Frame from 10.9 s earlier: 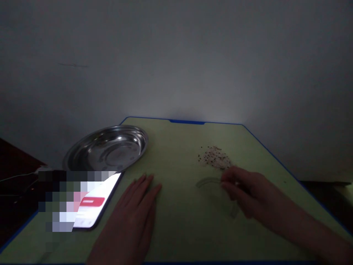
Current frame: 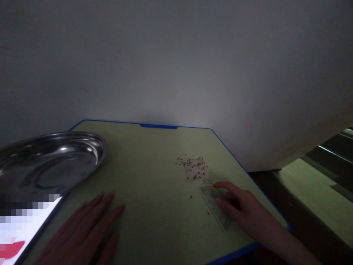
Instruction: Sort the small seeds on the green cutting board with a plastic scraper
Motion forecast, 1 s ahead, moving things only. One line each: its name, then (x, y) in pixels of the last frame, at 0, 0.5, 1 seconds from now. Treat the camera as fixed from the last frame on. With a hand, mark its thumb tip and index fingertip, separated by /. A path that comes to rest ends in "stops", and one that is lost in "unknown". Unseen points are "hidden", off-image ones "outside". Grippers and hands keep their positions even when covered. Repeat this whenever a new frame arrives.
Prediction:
clear plastic protractor scraper: (217, 205) (215, 213) (190, 206)
right hand: (218, 199)/(211, 189) (217, 208)/(210, 195) (193, 200)/(185, 189)

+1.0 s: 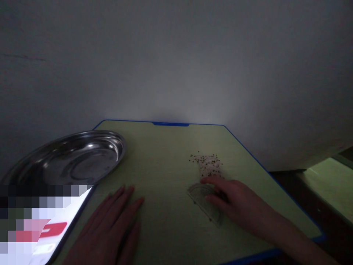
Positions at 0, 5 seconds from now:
clear plastic protractor scraper: (206, 202) (188, 131)
right hand: (209, 196)/(200, 185) (191, 133)/(190, 134)

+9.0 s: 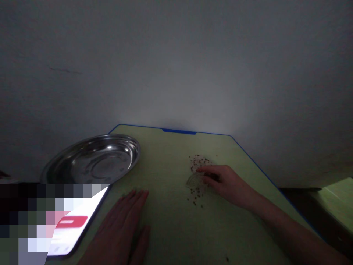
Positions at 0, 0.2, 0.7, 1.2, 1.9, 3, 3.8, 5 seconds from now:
clear plastic protractor scraper: (198, 180) (199, 188) (217, 189) (217, 195) (217, 202) (219, 206) (206, 193) (206, 195)
left hand: (146, 231)/(145, 195) (146, 231)/(146, 194) (144, 233)/(146, 197) (143, 234)/(145, 198) (145, 233)/(146, 198) (147, 234)/(149, 198) stops
right hand: (204, 178)/(195, 172) (204, 183)/(194, 179) (223, 187)/(215, 186) (221, 189)/(212, 187) (220, 195)/(212, 195) (223, 198)/(217, 202) (208, 191)/(204, 194) (211, 192)/(206, 194)

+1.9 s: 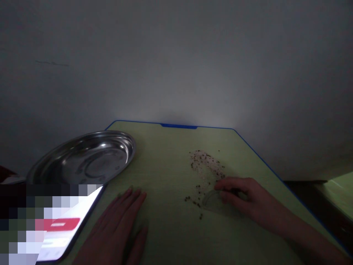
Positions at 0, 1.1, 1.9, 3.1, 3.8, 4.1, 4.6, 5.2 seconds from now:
clear plastic protractor scraper: (218, 201) (220, 205) (207, 192) (207, 194) (213, 204) (214, 205) (209, 198) (206, 213)
left hand: (141, 234)/(142, 198) (143, 235)/(144, 198) (145, 235)/(147, 199) stops
right hand: (222, 193)/(213, 193) (224, 197)/(218, 201) (208, 190)/(204, 193) (212, 191)/(207, 193) (219, 197)/(213, 198) (219, 198)/(212, 200) (212, 191)/(206, 192) (211, 202)/(206, 206)

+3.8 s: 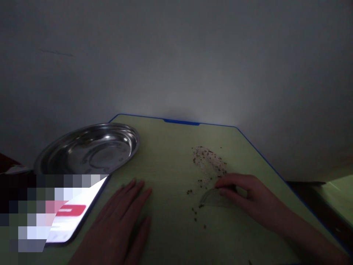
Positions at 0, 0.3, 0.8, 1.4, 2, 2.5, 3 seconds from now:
clear plastic protractor scraper: (214, 197) (215, 198) (211, 192) (208, 205) (244, 233) (225, 223) (202, 224)
right hand: (220, 191)/(215, 192) (221, 192)/(214, 194) (214, 185)/(208, 186) (213, 196)/(207, 199) (254, 225)/(244, 218) (227, 209)/(218, 197) (199, 209)/(191, 206)

